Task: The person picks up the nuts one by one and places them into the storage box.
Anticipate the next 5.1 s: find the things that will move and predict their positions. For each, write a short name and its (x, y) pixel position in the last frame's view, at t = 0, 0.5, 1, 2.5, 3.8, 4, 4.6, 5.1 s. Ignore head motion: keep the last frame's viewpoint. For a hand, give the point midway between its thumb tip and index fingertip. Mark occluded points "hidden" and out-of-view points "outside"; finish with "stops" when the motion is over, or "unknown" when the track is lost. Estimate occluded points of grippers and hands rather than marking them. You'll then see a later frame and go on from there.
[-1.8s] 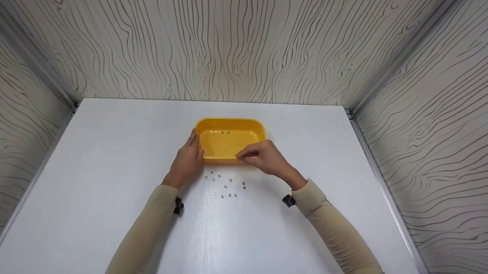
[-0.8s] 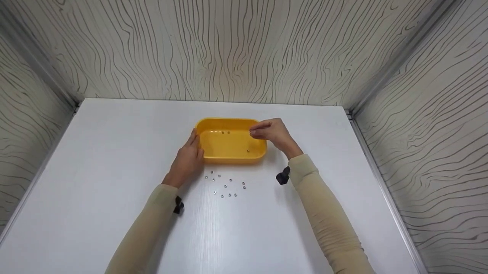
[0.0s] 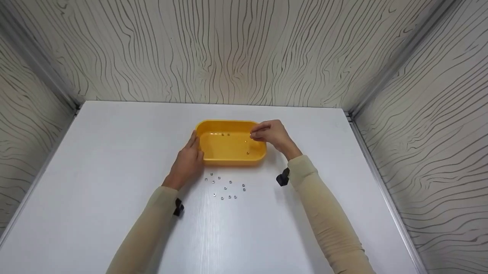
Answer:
small silver nut: (247, 142) (233, 147) stops
right hand: (257, 139) (257, 144) (251, 160) (248, 194) (249, 194) (249, 194) (249, 194) (250, 185)

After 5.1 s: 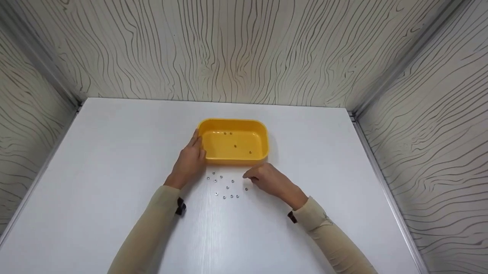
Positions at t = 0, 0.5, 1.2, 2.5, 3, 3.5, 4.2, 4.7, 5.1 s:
small silver nut: (245, 177) (245, 168) (247, 146) (256, 132) (250, 142) (251, 141) stops
right hand: (252, 185) (251, 176) (253, 153) (261, 136) (259, 138) (255, 153) (252, 184) (250, 194) (250, 198)

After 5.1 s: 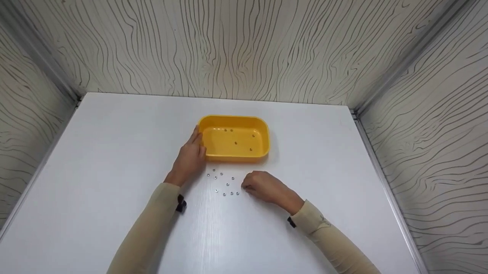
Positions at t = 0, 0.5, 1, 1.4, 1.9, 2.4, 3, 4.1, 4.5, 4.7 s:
small silver nut: (245, 186) (245, 187) (245, 187) (245, 187) (246, 187) (246, 187) (247, 181) (248, 144) (248, 134) (249, 133)
right hand: (250, 196) (252, 194) (251, 194) (252, 196) (253, 195) (253, 195) (255, 188) (255, 153) (254, 142) (254, 140)

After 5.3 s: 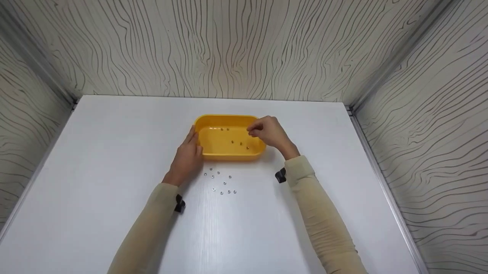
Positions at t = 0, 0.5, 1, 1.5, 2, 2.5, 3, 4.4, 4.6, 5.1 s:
right hand: (255, 139) (254, 144) (248, 168) (242, 192) (240, 199) stops

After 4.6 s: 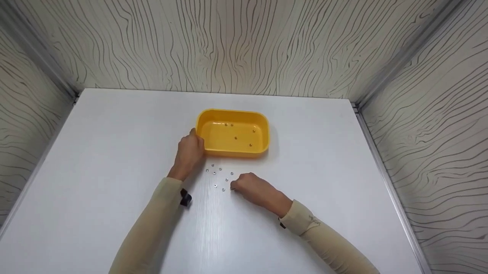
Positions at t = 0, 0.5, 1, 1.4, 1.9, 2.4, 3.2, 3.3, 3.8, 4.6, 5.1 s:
small silver nut: (233, 188) (234, 187) (234, 186) (237, 175) (243, 155) (250, 133) (252, 123) (252, 123) (243, 135) (240, 133) (239, 132)
right hand: (239, 196) (240, 196) (241, 193) (244, 184) (249, 163) (255, 140) (258, 129) (258, 129) (258, 128) (245, 144) (237, 164)

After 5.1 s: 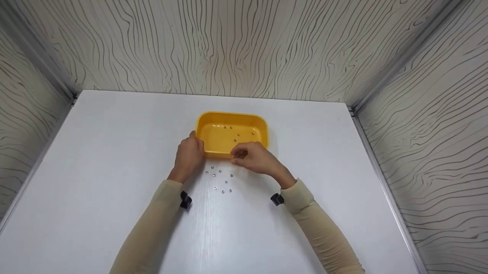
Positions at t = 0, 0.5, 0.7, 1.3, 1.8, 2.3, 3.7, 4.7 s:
small silver nut: (232, 176) (232, 176) (232, 176) (229, 177) (229, 178) (228, 178) (229, 177) (235, 149)
right hand: (237, 166) (236, 181) (235, 183) (239, 185) (238, 187) (239, 188) (237, 185) (240, 159)

